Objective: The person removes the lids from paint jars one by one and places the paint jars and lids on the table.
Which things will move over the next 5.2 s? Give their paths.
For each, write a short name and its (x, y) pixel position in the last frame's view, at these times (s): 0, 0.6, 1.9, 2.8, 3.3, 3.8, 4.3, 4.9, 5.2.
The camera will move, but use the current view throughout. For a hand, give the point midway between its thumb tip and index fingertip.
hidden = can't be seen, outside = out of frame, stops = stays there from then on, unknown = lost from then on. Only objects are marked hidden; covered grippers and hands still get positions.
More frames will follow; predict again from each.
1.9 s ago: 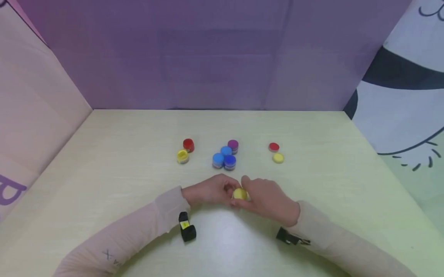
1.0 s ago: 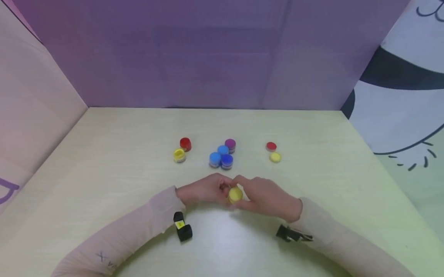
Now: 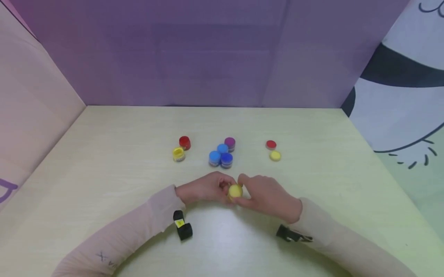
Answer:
yellow paint jar: (234, 195) (234, 195) (205, 182) (174, 167) stops
yellow jar lid: (235, 191) (242, 185) (273, 171) (279, 165) stops
left hand: (238, 198) (238, 198) (209, 185) (178, 171) (175, 169) (175, 169) (173, 168) (181, 157) (198, 158)
right hand: (238, 195) (245, 188) (275, 174) (281, 168) (281, 168) (282, 168) (280, 166) (265, 169) (255, 168)

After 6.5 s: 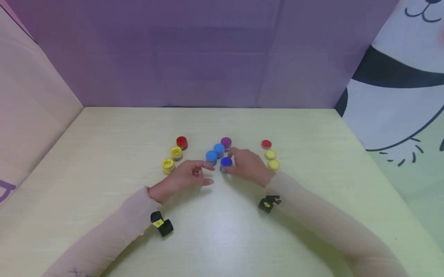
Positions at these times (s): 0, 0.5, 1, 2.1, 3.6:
dark blue paint jar: (226, 164) (228, 184) (229, 192) stops
left hand: (215, 175) (222, 183) (229, 192) (232, 195) (233, 197)
right hand: (226, 164) (229, 184) (229, 192) (228, 195) (226, 196)

